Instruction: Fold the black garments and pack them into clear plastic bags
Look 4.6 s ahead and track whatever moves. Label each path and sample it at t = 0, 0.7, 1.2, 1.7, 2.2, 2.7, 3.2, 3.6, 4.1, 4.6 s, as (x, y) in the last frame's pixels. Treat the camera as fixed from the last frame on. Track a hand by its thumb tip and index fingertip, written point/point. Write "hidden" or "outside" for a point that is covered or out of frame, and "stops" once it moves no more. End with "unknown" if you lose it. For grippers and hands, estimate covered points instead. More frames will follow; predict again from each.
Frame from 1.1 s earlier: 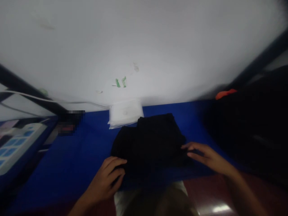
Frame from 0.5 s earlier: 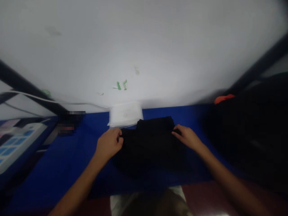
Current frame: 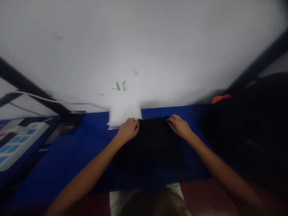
black garment: (154, 137) (155, 145) (143, 148) (155, 148) (168, 141) (172, 140) (161, 145) (166, 142) (162, 141) (161, 145)
frosted plastic bag with logo: (125, 113) (125, 113) (125, 113) (125, 113) (125, 113) (125, 113) (126, 113) (126, 114) (126, 141) (131, 154)
left hand: (138, 127)/(138, 126) (139, 155)/(141, 155) (114, 153)/(110, 151) (149, 156)/(151, 153) (157, 144)/(151, 135) (165, 145)/(165, 132) (126, 121)/(126, 120) (118, 122)/(122, 119) (139, 145)/(129, 148) (157, 157)/(144, 156)
right hand: (170, 123)/(167, 121) (183, 145)/(179, 143) (172, 139)/(172, 140) (147, 160)/(146, 148) (183, 143)/(180, 140) (174, 151)/(167, 123) (165, 153)/(160, 143) (168, 143)/(165, 140) (166, 145)/(163, 136) (162, 151)/(159, 142)

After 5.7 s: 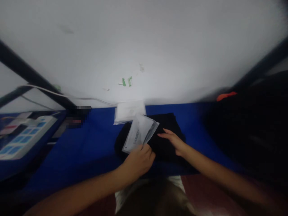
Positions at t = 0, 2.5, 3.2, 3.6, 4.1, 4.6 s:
frosted plastic bag with logo: (140, 134) (154, 136) (161, 130) (164, 124) (158, 126) (160, 125)
left hand: (150, 157)/(149, 158) (150, 122)/(154, 124) (151, 125)/(153, 129) (148, 122)/(150, 121) (152, 131)/(149, 137) (156, 133)/(153, 140)
right hand: (158, 135)/(156, 131) (157, 130)/(152, 131) (161, 136)/(158, 129) (160, 127)/(161, 119) (161, 133)/(158, 129) (158, 142)/(157, 142)

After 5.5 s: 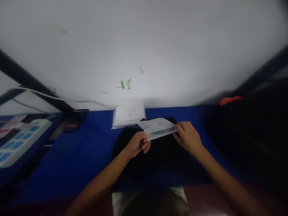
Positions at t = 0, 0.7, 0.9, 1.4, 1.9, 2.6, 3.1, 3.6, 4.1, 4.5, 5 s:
frosted plastic bag with logo: (158, 128) (156, 127) (161, 110) (160, 112) (162, 113) stops
black garment: (155, 154) (155, 154) (155, 154) (155, 154) (152, 155) (154, 160) (151, 157) (150, 154) (157, 143) (160, 145) (157, 152)
left hand: (149, 135)/(144, 143) (151, 137)/(154, 150) (164, 158)/(165, 141) (165, 167)/(167, 146) (135, 191)/(136, 185) (118, 176)/(124, 177) (116, 159)/(119, 159) (119, 143)/(118, 147) (143, 129)/(143, 126) (139, 132)/(141, 130) (133, 159)/(138, 157)
right hand: (175, 131)/(174, 128) (165, 127)/(160, 124) (166, 111)/(163, 111) (159, 119)/(161, 112) (170, 181)/(166, 168) (188, 173)/(188, 173) (188, 175)/(186, 175) (179, 137)/(180, 139) (173, 126)/(171, 124) (181, 131)/(177, 130) (184, 158)/(180, 159)

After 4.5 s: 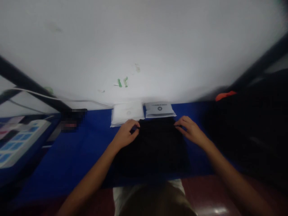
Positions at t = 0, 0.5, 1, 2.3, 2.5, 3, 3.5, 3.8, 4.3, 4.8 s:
black garment: (156, 139) (153, 146) (144, 150) (172, 142) (172, 142) (177, 141) (165, 140) (165, 141) (160, 138) (163, 147)
frosted plastic bag with logo: (127, 113) (127, 113) (127, 113) (127, 113) (127, 113) (127, 113) (128, 112) (128, 112) (133, 144) (143, 144)
left hand: (137, 129)/(139, 127) (132, 155)/(137, 153) (115, 145)/(113, 140) (153, 138)/(148, 131) (160, 143)/(154, 132) (161, 133)/(158, 120) (126, 120)/(127, 120) (126, 120)/(131, 117) (147, 135)/(141, 142) (160, 147)/(152, 150)
right hand: (178, 127)/(175, 126) (181, 153)/(178, 154) (166, 143)/(165, 143) (180, 134)/(181, 135) (183, 135)/(181, 134) (171, 152)/(160, 141) (166, 145)/(162, 136) (167, 145)/(163, 137) (160, 141)/(158, 135) (156, 150)/(152, 145)

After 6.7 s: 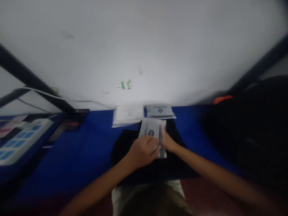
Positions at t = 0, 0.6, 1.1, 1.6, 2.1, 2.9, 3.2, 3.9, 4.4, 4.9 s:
frosted plastic bag with logo: (152, 138) (153, 138) (159, 125) (155, 128) (152, 125) (152, 124) (152, 126) (161, 109) stops
left hand: (159, 146)/(158, 143) (152, 130)/(150, 125) (146, 129)/(149, 128) (153, 140)/(152, 145) (148, 135)/(146, 142) (143, 132)/(137, 141) (147, 137)/(141, 146) (145, 156)/(145, 156) (132, 179)/(136, 164) (119, 171)/(123, 171)
right hand: (151, 138)/(150, 125) (152, 130)/(147, 133) (167, 117)/(158, 121) (156, 136)/(154, 133) (158, 140)/(157, 137) (173, 126)/(173, 128) (167, 128)/(169, 124) (161, 110)/(158, 107) (150, 120)/(151, 109) (170, 174)/(162, 159)

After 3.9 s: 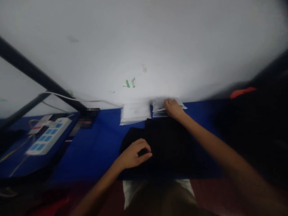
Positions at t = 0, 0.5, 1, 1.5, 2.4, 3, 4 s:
black garment: (158, 147) (158, 147) (156, 149) (160, 146) (163, 137) (164, 137) (154, 141)
left hand: (151, 155)/(151, 154) (139, 175)/(142, 161) (127, 167)/(131, 167) (127, 146)/(127, 148) (149, 124)/(149, 122) (145, 141)/(147, 140) (124, 137)/(122, 131)
right hand: (168, 108)/(165, 104) (157, 118)/(157, 106) (177, 174)/(168, 158) (196, 156)/(193, 154) (181, 124)/(179, 121) (191, 142)/(190, 143) (163, 140)/(161, 136)

